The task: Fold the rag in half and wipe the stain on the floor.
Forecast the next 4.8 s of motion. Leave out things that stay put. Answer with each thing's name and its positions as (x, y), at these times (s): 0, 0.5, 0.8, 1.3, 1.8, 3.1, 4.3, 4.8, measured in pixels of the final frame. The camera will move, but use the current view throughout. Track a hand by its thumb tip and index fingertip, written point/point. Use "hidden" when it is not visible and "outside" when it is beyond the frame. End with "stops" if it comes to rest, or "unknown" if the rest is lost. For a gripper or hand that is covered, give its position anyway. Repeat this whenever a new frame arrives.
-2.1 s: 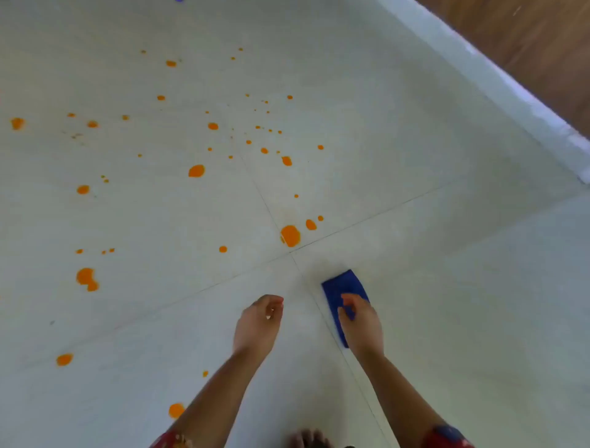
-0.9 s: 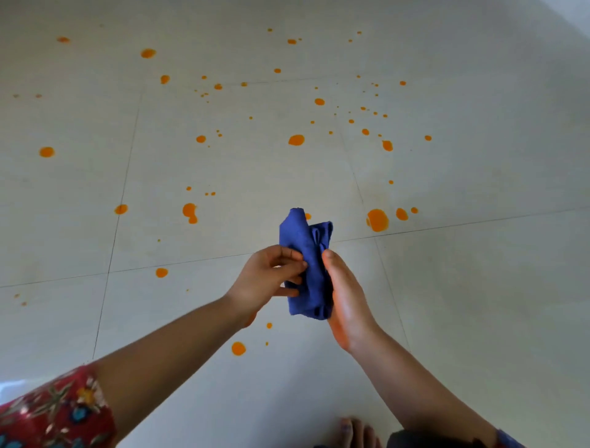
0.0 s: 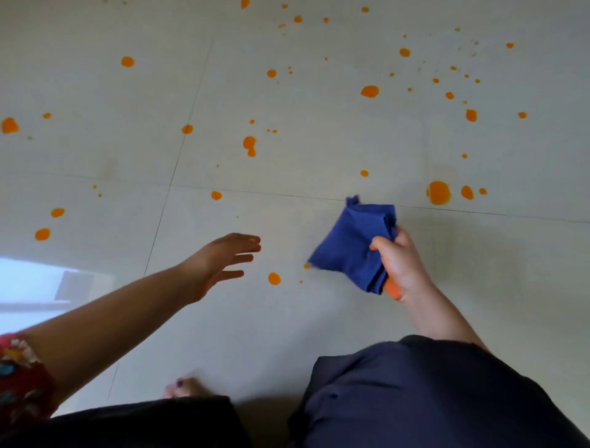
blue rag: (360, 244) (349, 285) (351, 265) (310, 273) (293, 302) (251, 227) (191, 225) (157, 189)
left hand: (253, 240)/(262, 238) (235, 271)/(236, 244) (224, 275)/(209, 236) (223, 282)/(209, 241) (221, 282)/(207, 240) (177, 250)/(169, 227) (96, 259)/(83, 237) (59, 265)/(31, 258)
right hand: (368, 244)/(363, 231) (320, 277)/(326, 249) (336, 259)/(334, 239) (299, 271)/(284, 255) (282, 302)/(260, 297) (235, 237)/(221, 220) (174, 235)/(162, 220) (141, 198)/(130, 185)

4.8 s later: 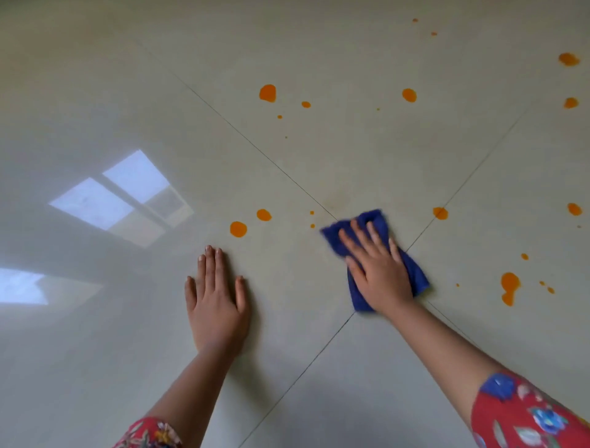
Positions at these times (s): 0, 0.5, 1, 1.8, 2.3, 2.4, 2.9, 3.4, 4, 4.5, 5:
blue rag: (375, 262) (347, 227) (320, 221) (286, 267) (302, 209) (345, 205) (362, 241) (424, 289) (429, 271) (411, 259) (419, 248)
left hand: (237, 279)/(216, 250) (237, 279)/(216, 253) (228, 281)/(203, 253) (225, 281)/(205, 256) (239, 279)/(226, 248) (244, 280)/(233, 247) (256, 285)/(250, 253) (287, 282)/(279, 247) (401, 296)/(373, 251) (412, 305)/(372, 252) (412, 302)/(374, 251)
right hand: (350, 258)/(344, 232) (325, 221)/(328, 201) (300, 221)/(294, 199) (270, 279)/(248, 257) (281, 213)/(275, 192) (323, 201)/(326, 179) (337, 237)/(342, 210) (398, 289)/(394, 256) (410, 271)/(398, 246) (393, 259)/(381, 234) (399, 249)/(389, 224)

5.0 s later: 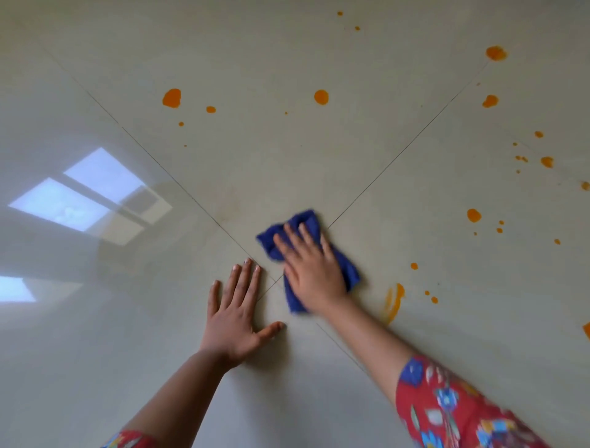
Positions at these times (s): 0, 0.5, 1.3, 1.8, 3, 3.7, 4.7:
blue rag: (308, 260) (335, 276) (367, 341) (381, 342) (370, 246) (289, 223) (225, 141)
left hand: (283, 318)/(257, 265) (284, 320)/(256, 264) (336, 356)/(311, 267) (337, 358)/(315, 268) (291, 249)/(310, 206) (212, 181)/(217, 154) (146, 139)/(138, 120)
right hand: (286, 262)/(281, 235) (313, 276)/(312, 247) (344, 335)/(347, 302) (355, 335)/(361, 302) (349, 244)/(350, 211) (263, 225)/(270, 197) (212, 147)/(199, 134)

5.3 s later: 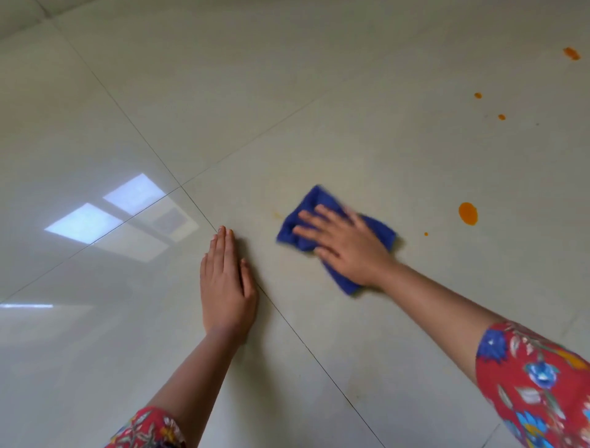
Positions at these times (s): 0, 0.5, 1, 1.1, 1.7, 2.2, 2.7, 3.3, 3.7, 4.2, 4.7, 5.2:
blue rag: (336, 237) (330, 260) (340, 259) (385, 231) (424, 285) (414, 251) (417, 181) (344, 181) (497, 199) (499, 324) (516, 372) outside
left hand: (240, 261)/(228, 231) (231, 264)/(219, 232) (261, 269)/(252, 236) (289, 265)/(278, 230) (355, 269)/(344, 234) (352, 269)/(345, 234) (350, 268)/(342, 233) (331, 259)/(316, 227) (333, 260)/(322, 228) (335, 266)/(338, 238) (347, 308)/(363, 286) (422, 355)/(439, 343)
right hand: (316, 248)/(298, 227) (315, 273)/(293, 253) (324, 271)/(304, 248) (364, 234)/(351, 210) (406, 296)/(388, 267) (398, 261)/(380, 235) (394, 180)/(390, 154) (327, 185)/(317, 162) (478, 185)/(494, 167) (470, 320)/(462, 287) (485, 365)/(477, 327) outside/(486, 410)

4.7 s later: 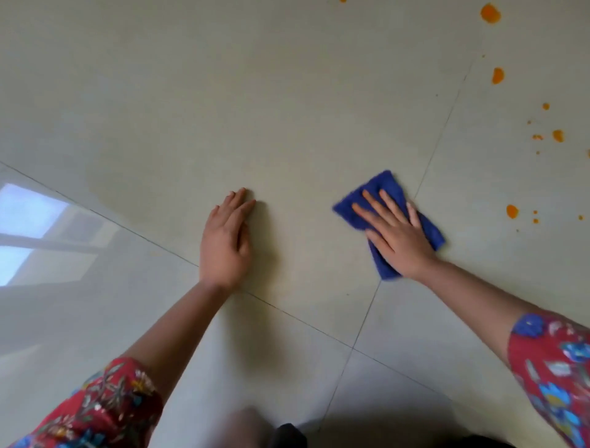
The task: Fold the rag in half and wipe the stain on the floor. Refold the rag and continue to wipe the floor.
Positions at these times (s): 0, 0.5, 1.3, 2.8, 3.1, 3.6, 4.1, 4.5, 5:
blue rag: (389, 224) (415, 279) outside outside outside outside outside outside outside
left hand: (240, 227)/(251, 202) (308, 239)/(322, 224) outside outside outside outside outside outside outside
right hand: (368, 229)/(355, 202) (400, 287)/(378, 263) outside outside outside outside outside outside (582, 433)/outside

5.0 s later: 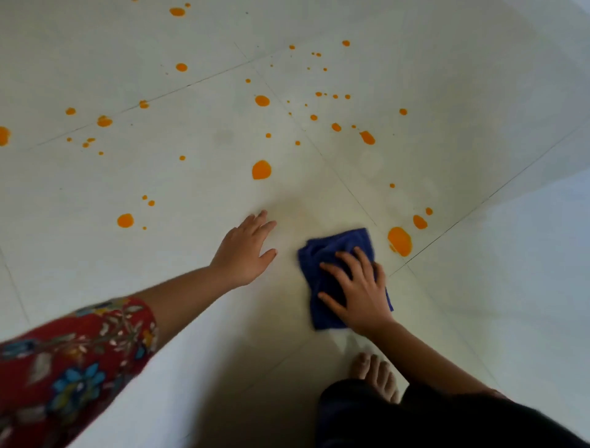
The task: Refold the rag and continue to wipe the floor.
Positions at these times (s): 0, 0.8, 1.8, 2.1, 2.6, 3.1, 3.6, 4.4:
blue rag: (344, 279) (368, 278) (451, 245) (411, 243) (457, 226) (421, 213) (405, 222) (392, 211)
left hand: (276, 248)/(273, 218) (287, 248)/(269, 212) (307, 251)/(305, 221) (312, 247)/(306, 220) (344, 226)/(337, 193) (343, 228)/(336, 197) (342, 228)/(335, 197) (316, 231)/(301, 198)
right hand: (322, 292)/(325, 265) (355, 286)/(347, 259) (434, 238)/(446, 221) (392, 245)/(395, 221) (439, 223)/(449, 206) (405, 221)/(399, 200) (389, 232)/(382, 209) (370, 214)/(368, 192)

